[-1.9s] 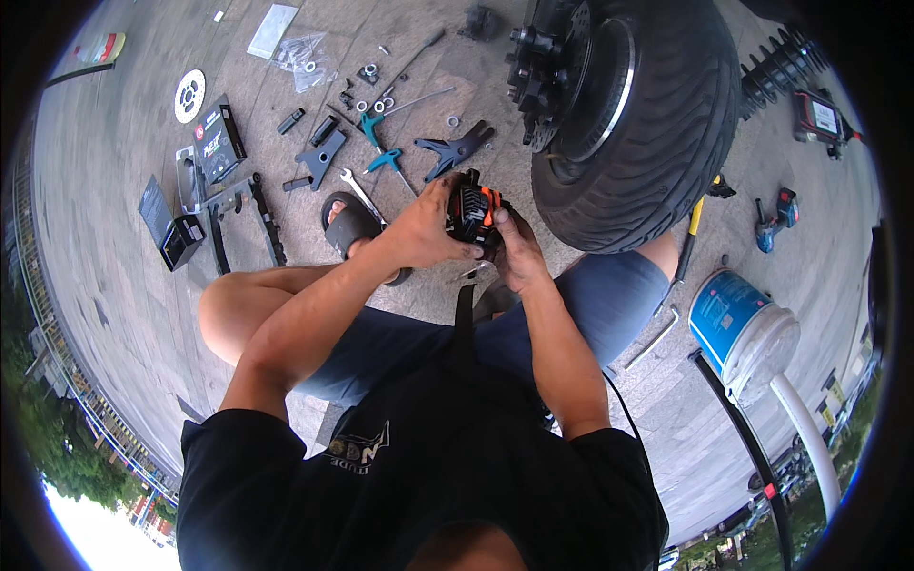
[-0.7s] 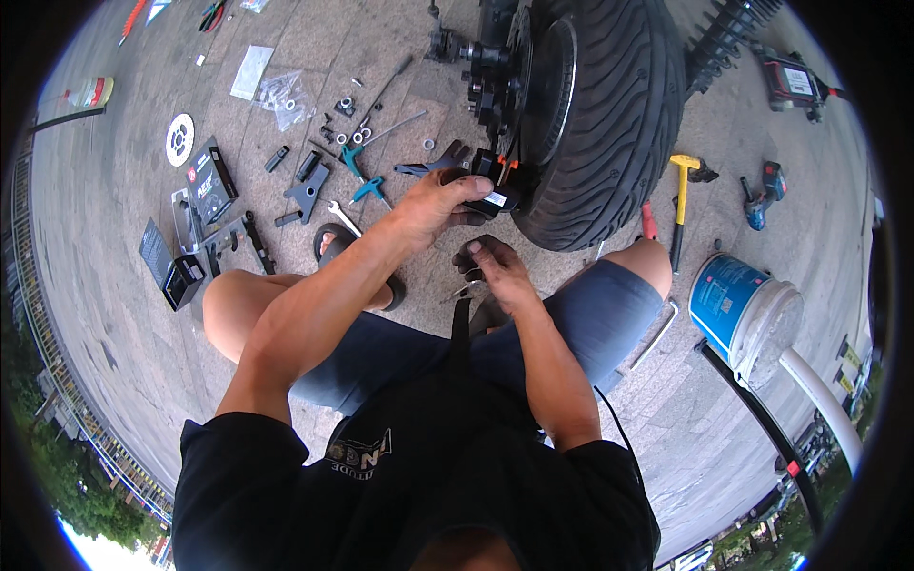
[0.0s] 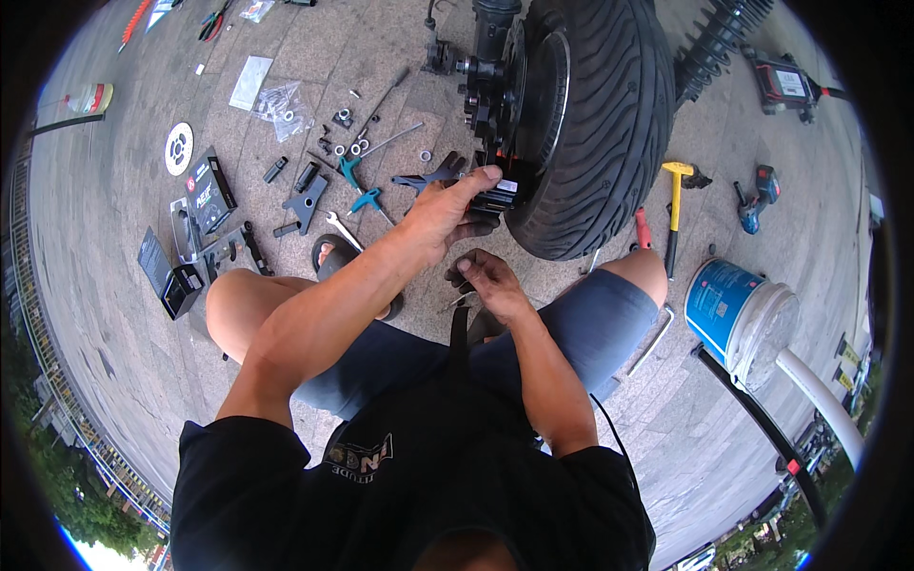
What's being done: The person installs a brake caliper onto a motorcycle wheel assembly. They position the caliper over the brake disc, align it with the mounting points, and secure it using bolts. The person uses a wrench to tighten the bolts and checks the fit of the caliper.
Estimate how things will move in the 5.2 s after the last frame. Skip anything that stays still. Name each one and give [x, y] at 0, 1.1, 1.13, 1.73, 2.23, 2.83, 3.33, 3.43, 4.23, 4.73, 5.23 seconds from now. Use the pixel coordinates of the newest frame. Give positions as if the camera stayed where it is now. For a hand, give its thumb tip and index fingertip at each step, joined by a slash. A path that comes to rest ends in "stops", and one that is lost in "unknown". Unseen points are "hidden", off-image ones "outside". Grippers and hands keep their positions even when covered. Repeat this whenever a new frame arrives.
right hand: [459, 263]/[455, 272] [465, 257]/[465, 261] [468, 256]/[468, 261] [574, 248]/[551, 228] [619, 274]/[587, 261] [570, 238]/[557, 222] [592, 243]/[572, 223] [598, 248]/[582, 230] [590, 251]/[573, 234] [557, 235]/[546, 222] [588, 249]/[569, 233]

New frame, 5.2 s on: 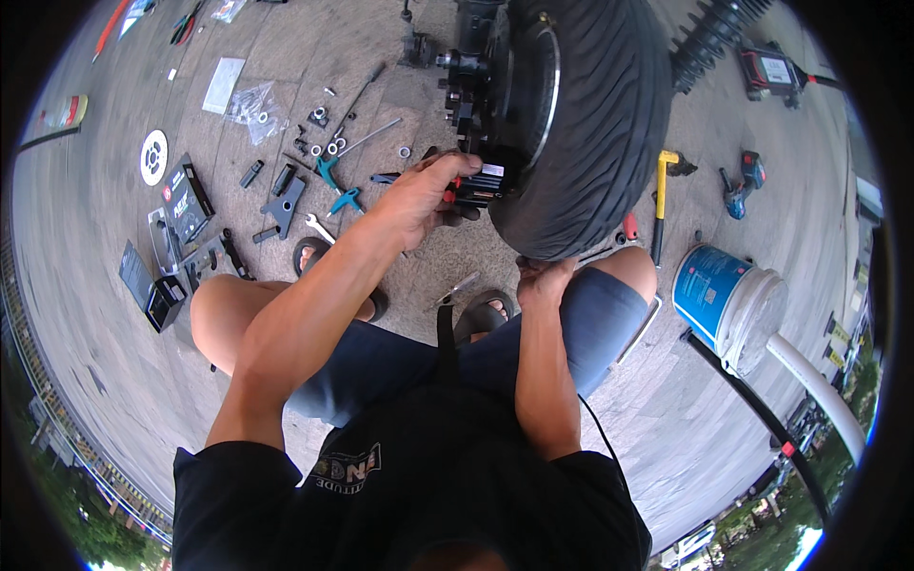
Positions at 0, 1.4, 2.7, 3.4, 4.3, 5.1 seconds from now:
motorcycle wheel with brake disc: [571, 114] [574, 124] [548, 115] [578, 104] stops
right hand: [575, 242]/[554, 226] [569, 224]/[548, 208] [587, 247]/[549, 238] [643, 289]/[587, 255] [658, 296]/[602, 267] [631, 292]/[577, 259]

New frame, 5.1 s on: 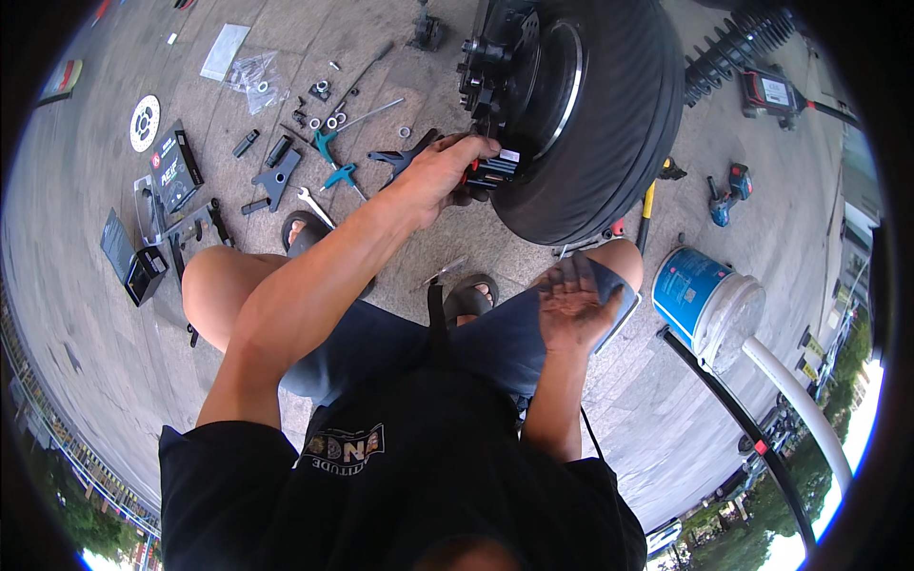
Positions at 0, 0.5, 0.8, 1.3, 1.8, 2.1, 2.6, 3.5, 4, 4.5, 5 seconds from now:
right hand: [619, 283]/[570, 248] [571, 230]/[535, 208] [587, 243]/[539, 219] [615, 266]/[562, 247] [601, 247]/[578, 228] [642, 252]/[654, 216] [590, 211]/[662, 194] [585, 212]/[661, 191] [608, 207]/[665, 186] [618, 216]/[666, 187] [588, 213]/[663, 185]

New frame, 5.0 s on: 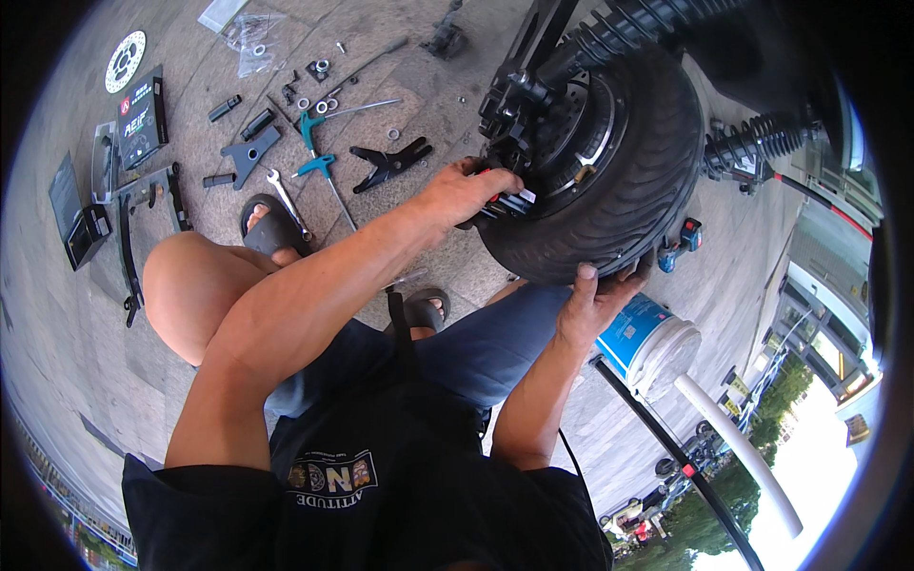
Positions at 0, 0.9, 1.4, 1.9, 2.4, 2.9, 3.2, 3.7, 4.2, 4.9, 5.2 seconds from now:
black and red brake caliper: [507, 200] [484, 189] [484, 187] [481, 189] [484, 187] [487, 192] stops
motorcycle wheel with brake disc: [597, 154] [572, 157] [571, 155] [569, 151] [573, 152] [575, 149] [578, 148] [607, 171] [596, 158] stops
left hand: [515, 182]/[510, 183] [490, 167]/[488, 177] [493, 165]/[488, 177] [490, 165]/[488, 176] [494, 159]/[489, 176] [503, 171]/[492, 180] [510, 172]/[496, 180] [508, 174]/[498, 179] [515, 172]/[505, 184] [513, 175]/[505, 182] [507, 176]/[496, 178]
right hand: [587, 262]/[647, 245] [553, 240]/[533, 218] [552, 239]/[533, 216] [541, 234]/[530, 215] [540, 233]/[529, 216] [542, 236]/[527, 217] [540, 235]/[522, 216] [657, 359]/[625, 308] [521, 285]/[493, 271] [485, 270]/[466, 265] [491, 268]/[473, 260]

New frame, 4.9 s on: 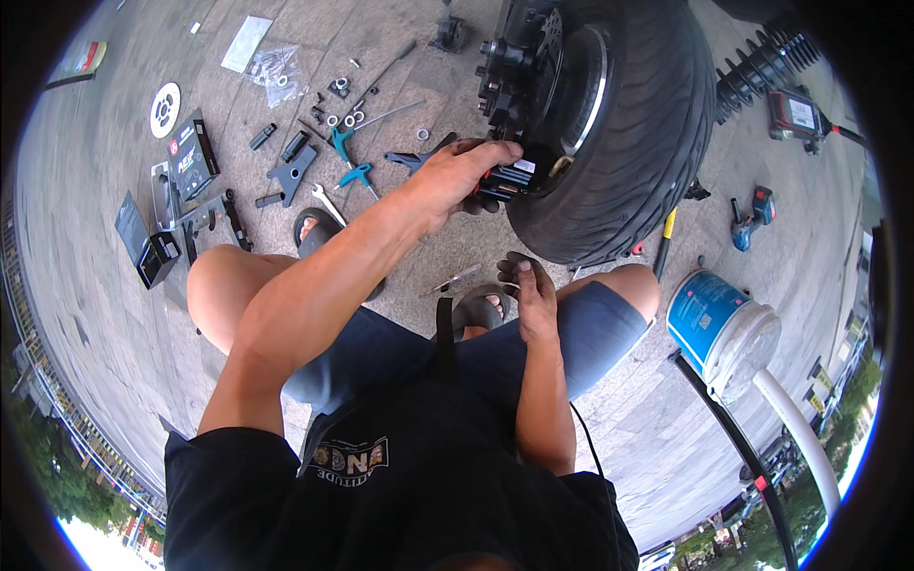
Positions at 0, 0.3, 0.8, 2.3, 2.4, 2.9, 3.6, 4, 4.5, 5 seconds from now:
right hand: [525, 260]/[509, 257] [534, 258]/[518, 251] [623, 266]/[567, 243] [771, 439]/[786, 372] [686, 311]/[651, 267] [503, 249]/[480, 248] [496, 245]/[473, 248] [490, 246]/[469, 248] [483, 243]/[463, 246] [481, 244]/[460, 247]

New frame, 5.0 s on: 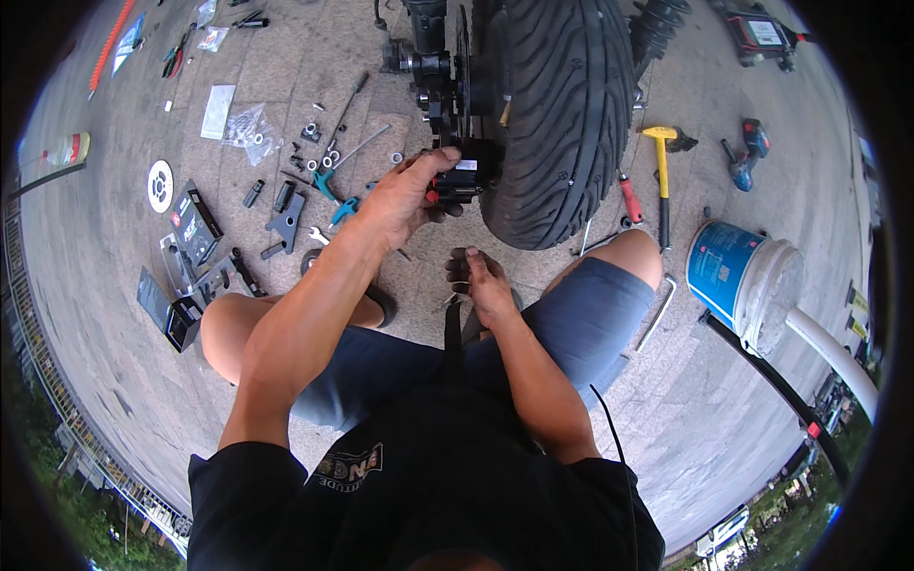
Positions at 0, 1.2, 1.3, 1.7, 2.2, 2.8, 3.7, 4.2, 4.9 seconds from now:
black and red brake caliper: [456, 178] [458, 181] [458, 181] [461, 183] [473, 170] [498, 172] stops
left hand: [451, 151]/[458, 164] [453, 156]/[459, 166] [452, 157]/[458, 167] [457, 159]/[463, 164] [481, 164]/[471, 160] [321, 126]/[322, 117] [339, 147]/[346, 139] [340, 140]/[345, 132] [322, 107]/[323, 96]
right hand: [471, 249]/[453, 256] [462, 198]/[458, 176] [463, 200]/[457, 178] [472, 204]/[457, 182] [481, 192]/[464, 167] [505, 199]/[490, 166] [497, 195]/[488, 162] stops

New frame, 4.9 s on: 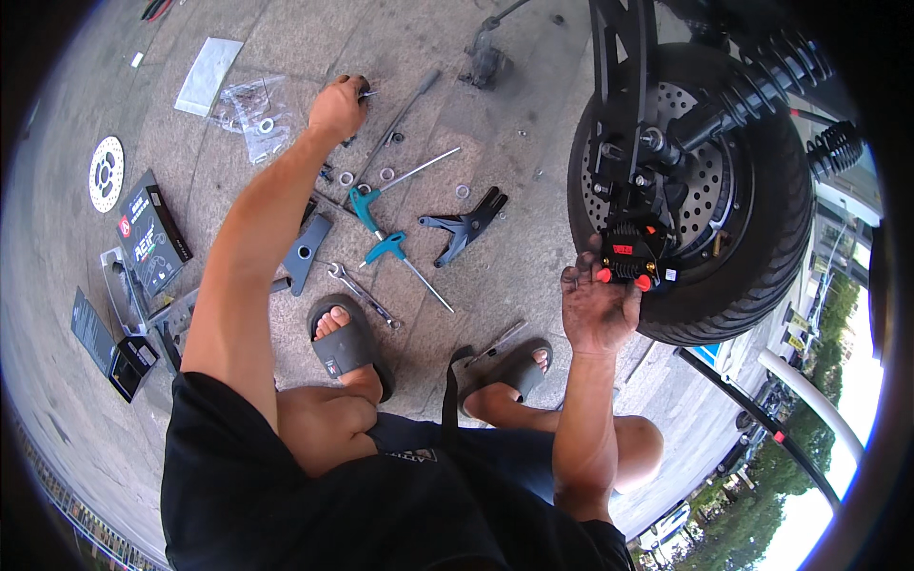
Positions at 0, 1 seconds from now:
black and red brake caliper: [633, 254] [611, 250]
short silver bolt: [367, 94] [652, 229]
left hand: [365, 101]/[367, 86] [629, 230]/[630, 218]
right hand: [644, 293]/[619, 240] [619, 274]/[600, 235]

